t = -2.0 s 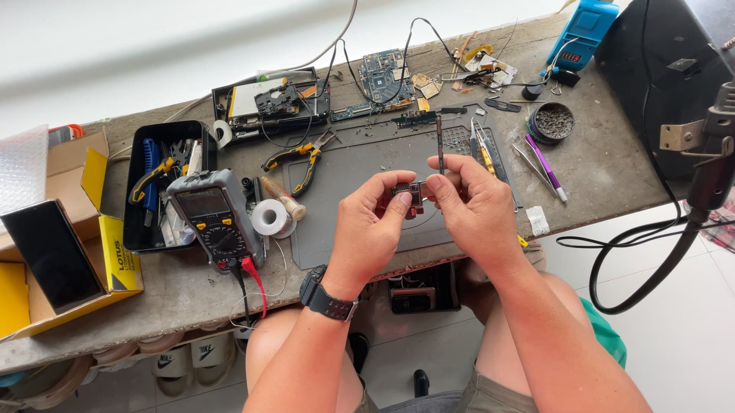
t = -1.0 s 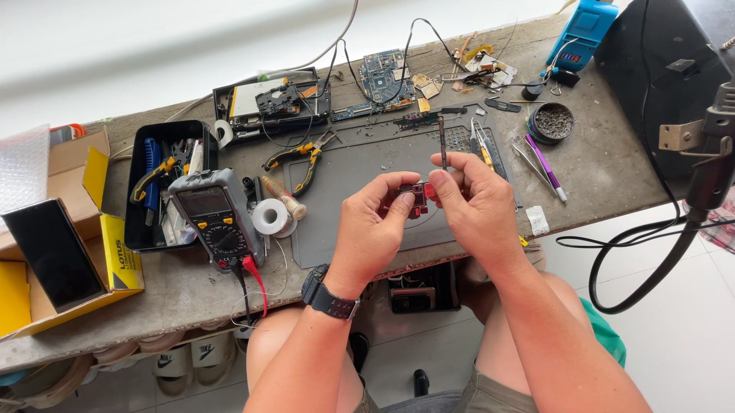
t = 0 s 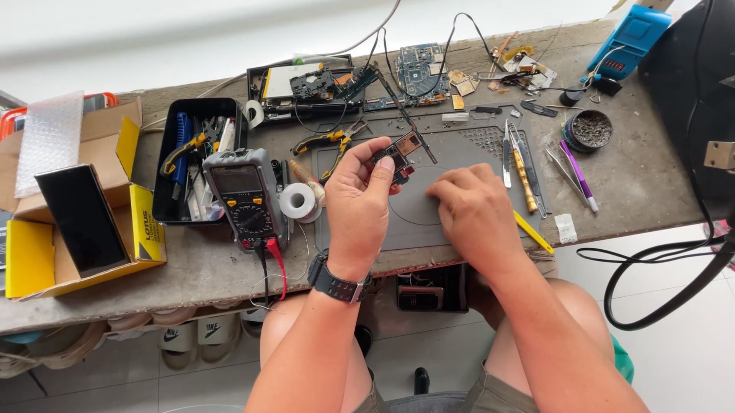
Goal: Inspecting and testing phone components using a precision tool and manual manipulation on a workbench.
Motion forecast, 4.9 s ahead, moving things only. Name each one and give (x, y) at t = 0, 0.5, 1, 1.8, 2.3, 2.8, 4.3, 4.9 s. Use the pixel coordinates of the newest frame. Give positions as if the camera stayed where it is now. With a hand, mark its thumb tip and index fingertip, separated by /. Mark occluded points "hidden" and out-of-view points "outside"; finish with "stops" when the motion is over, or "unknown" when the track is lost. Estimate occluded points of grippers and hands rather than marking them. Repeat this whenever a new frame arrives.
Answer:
phone circuit board with long narrow arm: (400, 155) (430, 175) (443, 174) stops
left hand: (385, 161)/(386, 144) (414, 177)/(415, 154) (407, 170)/(412, 153) (403, 168)/(407, 155) (407, 169)/(414, 159) stops
right hand: (446, 192)/(433, 194) (464, 175)/(462, 158) (476, 172)/(475, 156) (469, 178)/(470, 158) (474, 173)/(472, 163) stops

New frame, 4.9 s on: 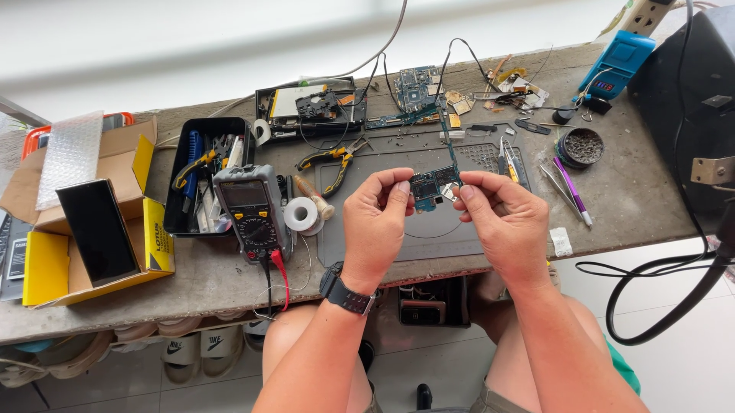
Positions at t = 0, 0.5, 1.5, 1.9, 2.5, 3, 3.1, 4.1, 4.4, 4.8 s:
phone circuit board with long narrow arm: (434, 186) (435, 185) (437, 189) (451, 199) (515, 270) (587, 380) (605, 407) outside outside outside
left hand: (403, 183)/(412, 172) (417, 185)/(414, 170) (421, 193)/(414, 176) (438, 200)/(427, 185) (495, 279)/(481, 257) (564, 383)/(562, 364) outside/(582, 394) outside outside outside/(445, 400)
right hand: (465, 187)/(464, 178) (464, 186)/(466, 177) (468, 194)/(464, 186) (484, 203)/(479, 195) (556, 276)/(545, 267) (617, 392)/(606, 376) outside/(624, 399) outside outside outside

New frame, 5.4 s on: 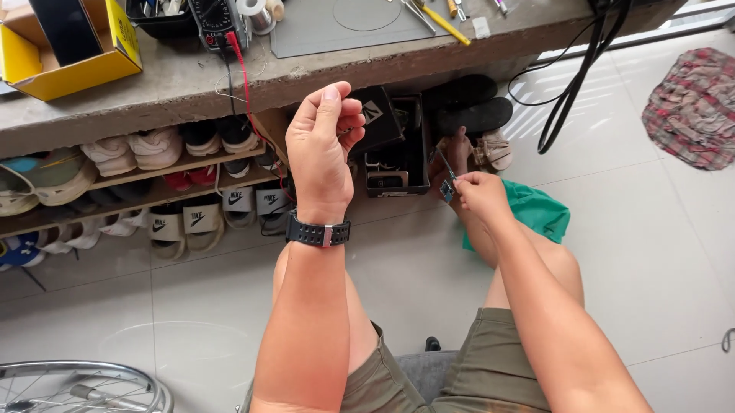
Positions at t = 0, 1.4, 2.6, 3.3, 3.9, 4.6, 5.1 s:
left hand: (330, 92)/(346, 88) (318, 60)/(323, 58) (309, 49)/(316, 48) (320, 109)/(329, 101) (330, 144)/(333, 132) (330, 161)/(333, 146) (339, 145)/(338, 131)
right hand: (459, 182)/(457, 181) (417, 140)/(413, 141) (361, 120)/(364, 126) (428, 140)/(426, 147) (429, 136)/(422, 140) (417, 150)/(419, 150) (408, 150)/(410, 142)

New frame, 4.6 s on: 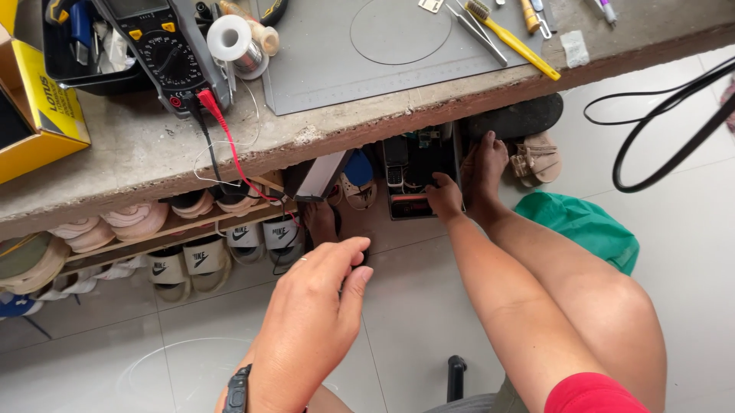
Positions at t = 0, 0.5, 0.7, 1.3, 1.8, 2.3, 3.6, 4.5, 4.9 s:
left hand: (364, 272)/(365, 245) (375, 249)/(371, 222) (382, 232)/(374, 202) (362, 195)/(362, 173) (400, 161)/(405, 146) (419, 176)/(417, 174) (390, 195)/(395, 164) (391, 198)/(392, 166) (396, 202)/(395, 172)
right hand: (450, 172)/(451, 168) (437, 167)/(439, 157) (429, 160)/(430, 168) (418, 124)/(424, 125) (461, 149)/(467, 150) (436, 202)/(434, 202) (419, 219)/(409, 201) (441, 176)/(438, 169) (432, 165)/(436, 160)

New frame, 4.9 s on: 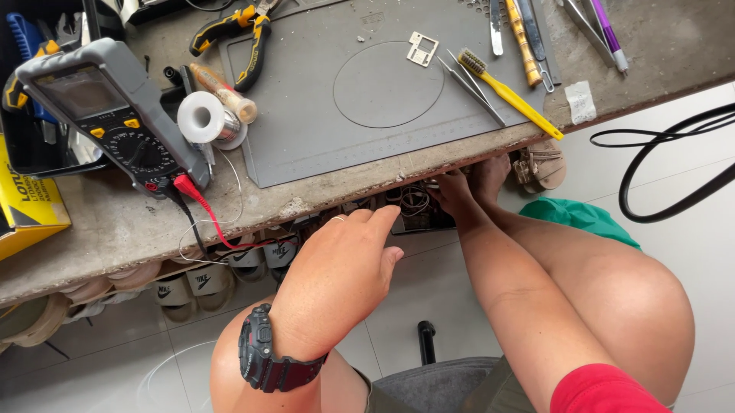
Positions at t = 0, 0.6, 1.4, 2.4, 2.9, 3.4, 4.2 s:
gold and white smartphone: hidden (441, 187) (420, 204) (485, 204) (434, 90) (387, 56) (376, 45)
left hand: (393, 254)/(391, 220) (392, 257)/(391, 219) (388, 242)/(393, 196) (436, 240)/(434, 152) (399, 124)/(419, 147) (370, 90)/(390, 65) (355, 73)/(395, 52)
right hand: (431, 171)/(435, 164) (439, 198)/(449, 191) (435, 220)/(433, 201) (552, 178)/(539, 167) (503, 25)/outside outside (405, 70)/(407, 23)

